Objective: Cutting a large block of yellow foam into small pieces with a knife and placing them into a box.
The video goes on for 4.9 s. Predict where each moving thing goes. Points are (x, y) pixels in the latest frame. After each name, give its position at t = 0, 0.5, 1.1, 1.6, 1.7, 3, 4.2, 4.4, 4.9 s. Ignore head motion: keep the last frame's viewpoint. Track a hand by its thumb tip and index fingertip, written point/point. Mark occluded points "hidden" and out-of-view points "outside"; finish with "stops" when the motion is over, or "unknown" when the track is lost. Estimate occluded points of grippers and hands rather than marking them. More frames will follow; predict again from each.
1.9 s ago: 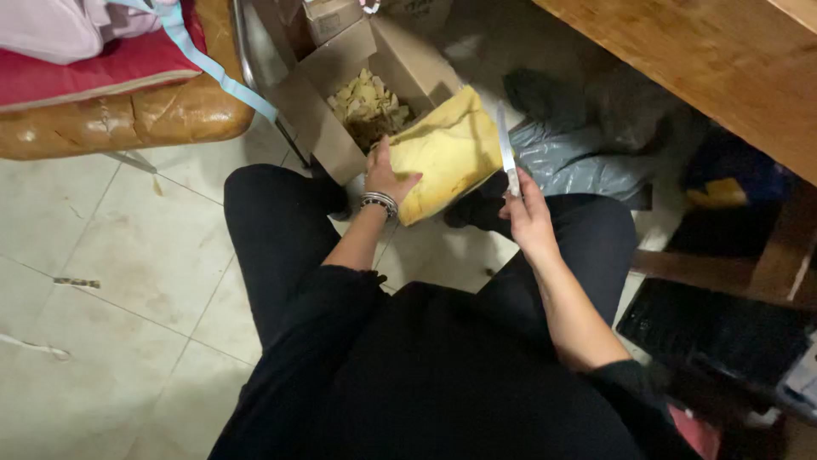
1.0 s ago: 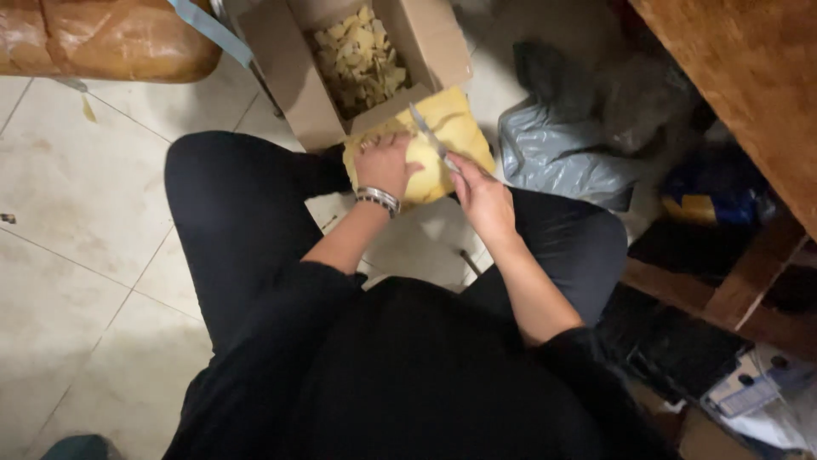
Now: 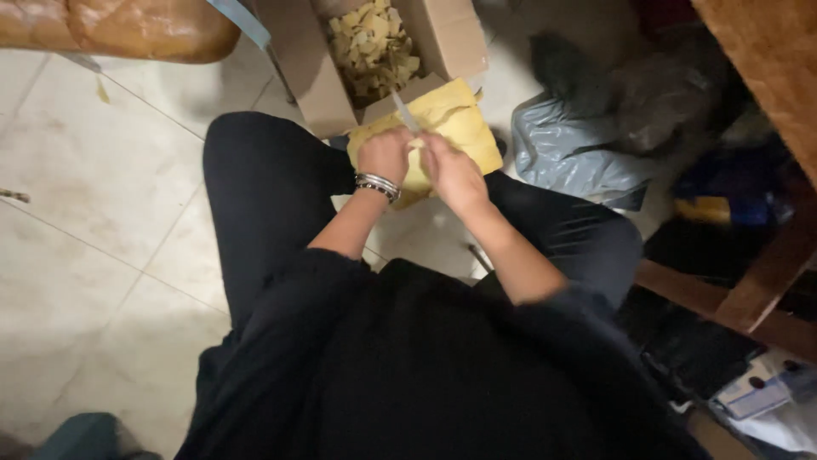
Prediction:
large yellow foam block: (426, 138) (426, 144) (438, 145) (433, 152) (434, 151) (424, 149) stops
knife with a white handle: (415, 128) (411, 139) (426, 201) (455, 182) (458, 179) (405, 192) (429, 199) (430, 160) (426, 145)
left hand: (409, 146)/(404, 145) (404, 140)/(401, 142) (408, 130)/(402, 127) (409, 157)/(397, 144) (405, 152)/(392, 142) (380, 148)/(369, 149) (386, 160)/(375, 136) (395, 151)/(388, 143) (355, 156)/(341, 164)
right hand: (422, 149)/(419, 137) (419, 171)/(419, 160) (430, 236)/(436, 220) (469, 210)/(465, 194) (470, 205)/(466, 192) (420, 221)/(413, 200) (446, 237)/(439, 209) (444, 200)/(439, 169) (440, 186)/(430, 152)

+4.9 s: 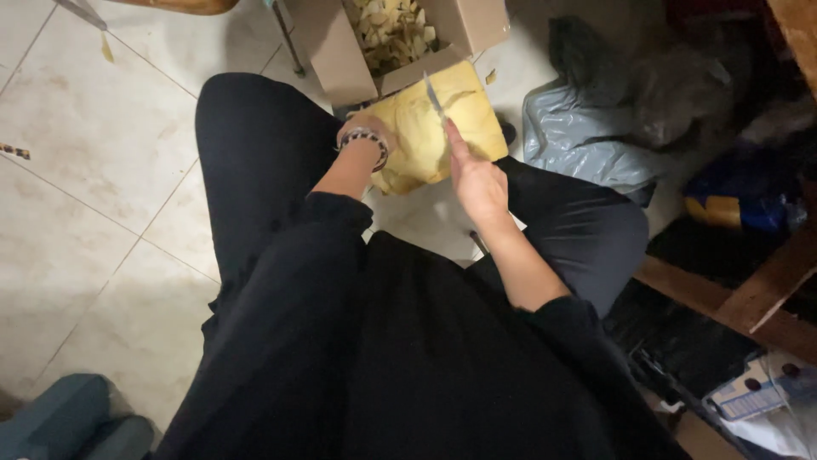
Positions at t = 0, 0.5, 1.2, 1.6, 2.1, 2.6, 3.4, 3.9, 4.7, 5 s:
large yellow foam block: (434, 128) (454, 126) (458, 122) (459, 119) (459, 119) (446, 119) (471, 124) (485, 111) (486, 108) (430, 129)
knife with a white handle: (442, 114) (413, 123) (429, 200) (409, 122) (443, 186) (416, 95) (454, 96) (490, 69) (504, 92) (461, 114)
ragged slice of yellow foam: hidden hidden hidden hidden hidden hidden hidden (463, 147) (419, 139) (424, 148)
left hand: (368, 127)/(353, 134) (408, 142)/(395, 140) (407, 130)/(390, 129) (410, 129)/(394, 128) (413, 127)/(393, 119) (401, 119)/(389, 116) (434, 147)/(414, 150) (456, 152)/(442, 171) (426, 139)/(407, 142) (427, 142)/(402, 138)
right hand: (453, 158)/(446, 122) (428, 157)/(418, 129) (450, 238)/(440, 209) (412, 160)/(408, 130) (464, 233)/(455, 206) (419, 121)/(418, 117) (426, 128)/(463, 113) (465, 107)/(493, 89) (482, 94)/(502, 93) (469, 134)/(469, 134)

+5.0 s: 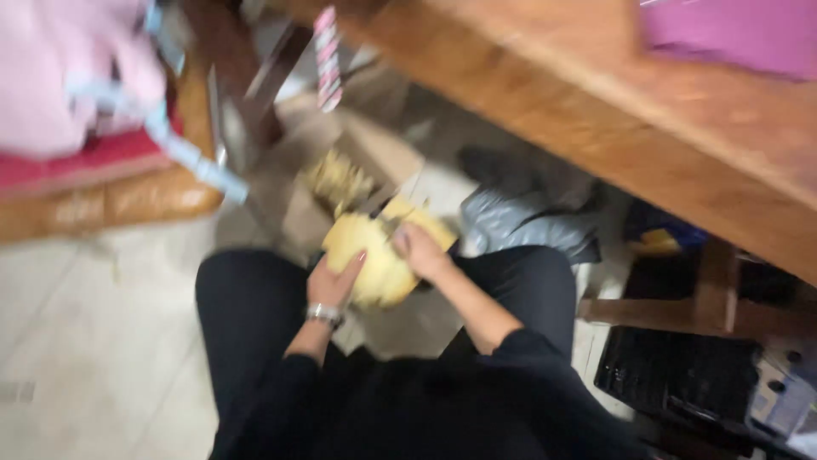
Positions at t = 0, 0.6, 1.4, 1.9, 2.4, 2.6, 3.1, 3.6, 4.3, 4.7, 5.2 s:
knife with a white handle: (388, 230) outside hidden hidden hidden hidden hidden hidden hidden hidden hidden
ragged slice of yellow foam: (365, 259) (352, 248) (298, 203) (302, 203) (302, 220) (291, 199) (308, 165) (297, 168) (311, 177) (308, 180) (312, 184)
metal scissors: hidden outside outside outside outside (386, 277) (328, 165) (325, 162) (325, 167) (330, 159) (329, 168)
left hand: (364, 253)/(349, 258) (351, 254)/(326, 244) (292, 224)/(272, 211) (292, 210)/(273, 206) (304, 223)/(300, 210) (296, 200)/(288, 186) (327, 153)/(313, 155) (309, 152)/(295, 159) (326, 164)/(312, 164) (304, 160)/(297, 182) (317, 165)/(312, 172)
right hand: (398, 241)/(400, 241) outside unknown

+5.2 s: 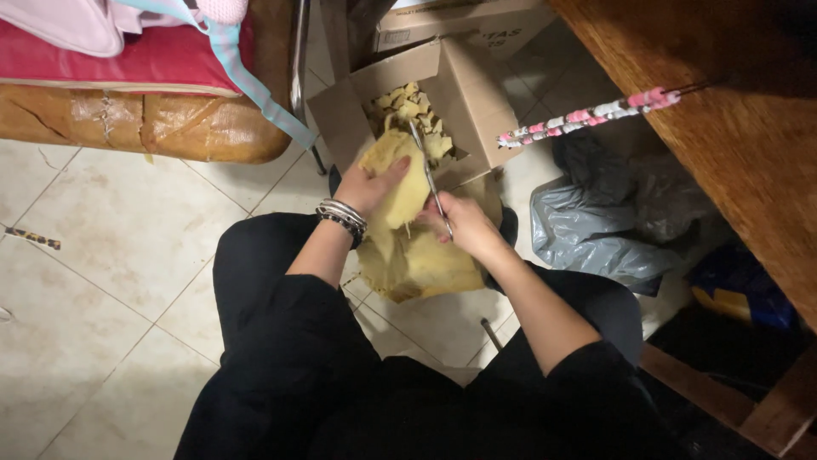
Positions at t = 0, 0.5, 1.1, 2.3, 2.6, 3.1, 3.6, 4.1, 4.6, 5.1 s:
ragged slice of yellow foam: (396, 176) (398, 184) (392, 184) (391, 212) (393, 204) (449, 166) (424, 171) (408, 157) (399, 133) (392, 131)
metal scissors: (430, 181) (430, 195) (453, 183) (437, 210) (436, 196) (486, 171) (492, 149) (440, 172) (454, 175) (443, 181)
left hand: (411, 159)/(398, 154) (412, 173)/(404, 168) (411, 167)/(399, 164) (420, 213)/(412, 194) (421, 204)/(407, 185) (449, 199)/(451, 134) (442, 168)/(421, 134) (415, 137)/(401, 132) (397, 120)/(372, 114) (394, 129)/(365, 113)
right hand: (424, 217)/(432, 219) (414, 230)/(433, 219) (445, 215)/(446, 216) (435, 255)/(459, 230) (431, 239)/(450, 233) (448, 174)/(458, 158) (454, 184)/(454, 167) (424, 206)/(432, 214) (446, 199)/(439, 207) (426, 214)/(432, 213)

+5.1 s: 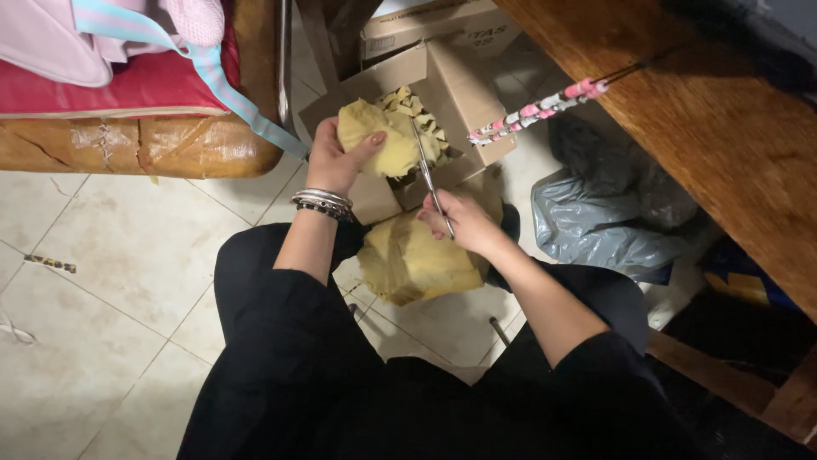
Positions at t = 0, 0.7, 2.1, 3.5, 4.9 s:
ragged slice of yellow foam: (379, 138) (388, 157) (395, 172) (399, 187) (381, 147)
metal scissors: (430, 183) (433, 193) (428, 198) (434, 201) (439, 189)
left hand: (380, 136)/(352, 122) (391, 153)/(373, 127) (394, 169)/(391, 143) (407, 180)/(401, 165) (377, 132)/(348, 126)
right hand: (418, 217)/(424, 215) (430, 231)/(434, 223) (420, 234)/(434, 223) (418, 225)/(435, 230) (435, 218)/(428, 221)

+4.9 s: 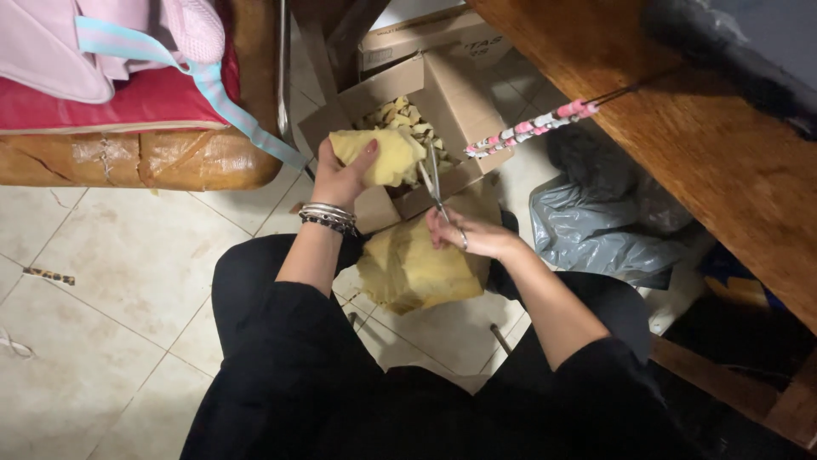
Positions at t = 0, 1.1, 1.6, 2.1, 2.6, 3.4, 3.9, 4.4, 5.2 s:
ragged slice of yellow foam: (379, 156) (396, 179) (385, 167) (390, 186) (388, 182) (390, 189) (386, 184) (414, 192) (393, 180)
metal scissors: (437, 197) (433, 195) (447, 186) (429, 200) (437, 211) (424, 210) (426, 206) (485, 152) (435, 215)
left hand: (375, 142)/(346, 136) (407, 176)/(390, 158) (391, 160)/(374, 142) (393, 181)/(389, 161) (392, 176)/(372, 152) (393, 191)/(378, 168) (393, 183)/(374, 157) (419, 193)/(410, 165) (396, 177)/(390, 158)
right hand: (433, 226)/(427, 229) (421, 228)/(443, 220) (439, 212)/(440, 220) (425, 235)/(436, 231) (431, 251)/(440, 237) (422, 252)/(437, 247) (425, 237)/(435, 238) (444, 190)/(449, 175) (433, 254)/(436, 233)

